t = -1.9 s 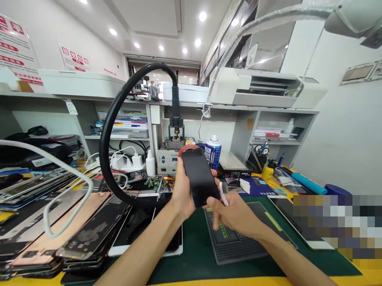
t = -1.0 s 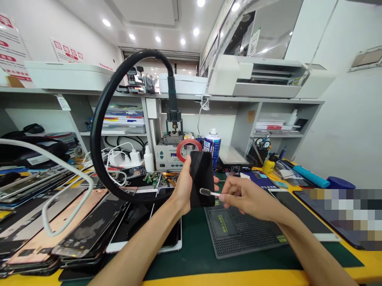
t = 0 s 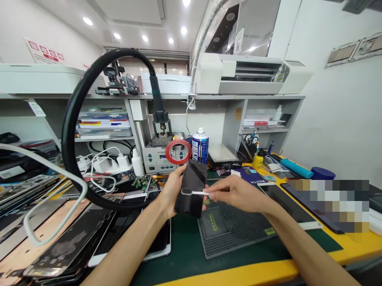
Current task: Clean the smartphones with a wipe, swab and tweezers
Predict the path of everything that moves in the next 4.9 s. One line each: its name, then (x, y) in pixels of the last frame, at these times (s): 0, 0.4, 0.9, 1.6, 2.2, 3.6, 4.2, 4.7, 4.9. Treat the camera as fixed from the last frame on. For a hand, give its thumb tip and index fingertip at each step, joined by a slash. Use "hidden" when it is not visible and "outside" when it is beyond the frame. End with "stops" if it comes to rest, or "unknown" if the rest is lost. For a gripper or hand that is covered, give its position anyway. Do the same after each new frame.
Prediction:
black smartphone: (192, 189) (190, 189) (191, 189) (190, 188) (200, 201) (205, 204) stops
small white cleaning brush: (196, 192) (196, 187) (202, 175) (208, 170) (223, 176) hidden hidden hidden hidden
left hand: (190, 165)/(205, 177) (190, 166)/(204, 176) (194, 167)/(206, 179) (193, 166)/(204, 176) (202, 174)/(214, 191) (200, 175)/(221, 198) (196, 173)/(219, 189) (195, 174)/(217, 193) (196, 173)/(218, 193)
right hand: (211, 187)/(204, 186) (211, 187)/(203, 184) (213, 178)/(206, 176) (218, 173)/(212, 172) (233, 184)/(227, 184) (265, 123)/(266, 127) (255, 132)/(254, 132) (243, 143)/(244, 139) (241, 158)/(239, 151)

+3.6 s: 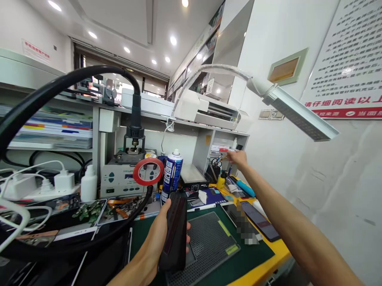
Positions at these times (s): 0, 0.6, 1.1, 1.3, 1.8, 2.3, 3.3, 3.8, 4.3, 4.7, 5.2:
black smartphone: (175, 231) (176, 230) (173, 229) (174, 229) (175, 230) (176, 231) (180, 230) (180, 232) (175, 223) (172, 220) (176, 223)
yellow screwdriver: hidden (211, 167) (209, 172) (214, 175) (218, 179) (215, 177) (201, 197) (199, 201) (196, 187) (195, 184) (203, 177)
left hand: (173, 198)/(191, 223) (169, 197)/(189, 213) (168, 197)/(188, 217) (169, 197)/(188, 218) (169, 198)/(187, 216) (170, 199)/(187, 217) (170, 195)/(196, 216) (169, 196)/(199, 216) (167, 191)/(191, 202) (164, 190)/(188, 199) (172, 197)/(188, 207)
right hand: (227, 152)/(227, 155) (220, 160)/(220, 160) (214, 170)/(214, 167) (213, 183)/(211, 177) (219, 177)/(212, 170) (217, 167)/(208, 163) (198, 182)/(197, 179) (195, 186)/(192, 183) (197, 177)/(194, 178) (192, 182)/(187, 183) (201, 174)/(200, 172)

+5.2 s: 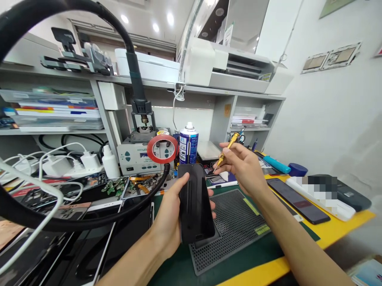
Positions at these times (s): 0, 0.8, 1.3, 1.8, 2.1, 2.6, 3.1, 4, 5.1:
black smartphone: (195, 203) (194, 204) (195, 207) (196, 202) (196, 201) (196, 201) (195, 202) (195, 201) (187, 196)
yellow screwdriver: (226, 152) (228, 146) (261, 131) hidden hidden hidden hidden hidden hidden
left hand: (188, 175)/(209, 186) (191, 174)/(205, 182) (196, 177)/(208, 186) (199, 178)/(212, 189) (197, 177)/(210, 191) (199, 178)/(213, 195) (196, 178)/(210, 193) (194, 177)/(211, 193) (184, 170)/(198, 177)
right hand: (223, 148)/(221, 146) (223, 152)/(219, 149) (260, 135)/(255, 138) (253, 125)/(253, 127) (249, 124)/(250, 127) (249, 119)/(251, 122) (240, 132)/(243, 134) (241, 133)/(242, 135) (250, 138)/(253, 139)

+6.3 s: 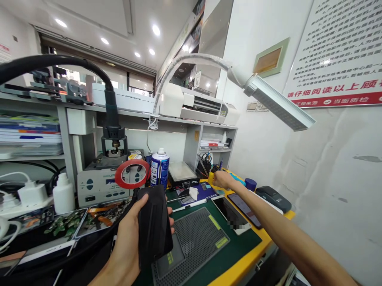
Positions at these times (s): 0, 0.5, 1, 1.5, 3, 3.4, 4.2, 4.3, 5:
black smartphone: (155, 225) (146, 219) (155, 235) (156, 235) (155, 233) (155, 234) (156, 234) (157, 235) (154, 231)
left hand: (153, 198)/(168, 202) (144, 195)/(156, 201) (154, 208)/(162, 215) (155, 209)/(166, 220) (154, 209)/(163, 216) (154, 209)/(165, 216) (155, 209)/(164, 215) (155, 209)/(164, 214) (153, 207)/(163, 212)
right hand: (212, 180)/(214, 178) (193, 174)/(194, 176) (163, 180)/(162, 183) (161, 181)/(162, 187) (165, 173)/(168, 170) (165, 177)/(161, 170) (166, 168)/(169, 166) (165, 164)/(168, 164) (158, 183)/(160, 171)

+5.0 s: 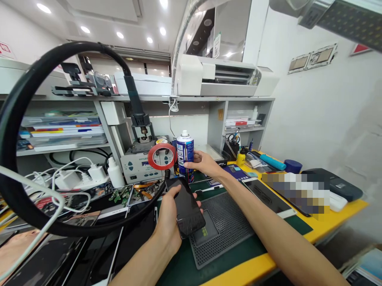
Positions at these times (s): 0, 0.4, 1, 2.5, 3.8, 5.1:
right hand: (185, 164)/(186, 153) (187, 177)/(186, 160) (188, 178)/(187, 162) (187, 173)/(186, 162) (187, 171)/(185, 157) (188, 171)/(188, 159)

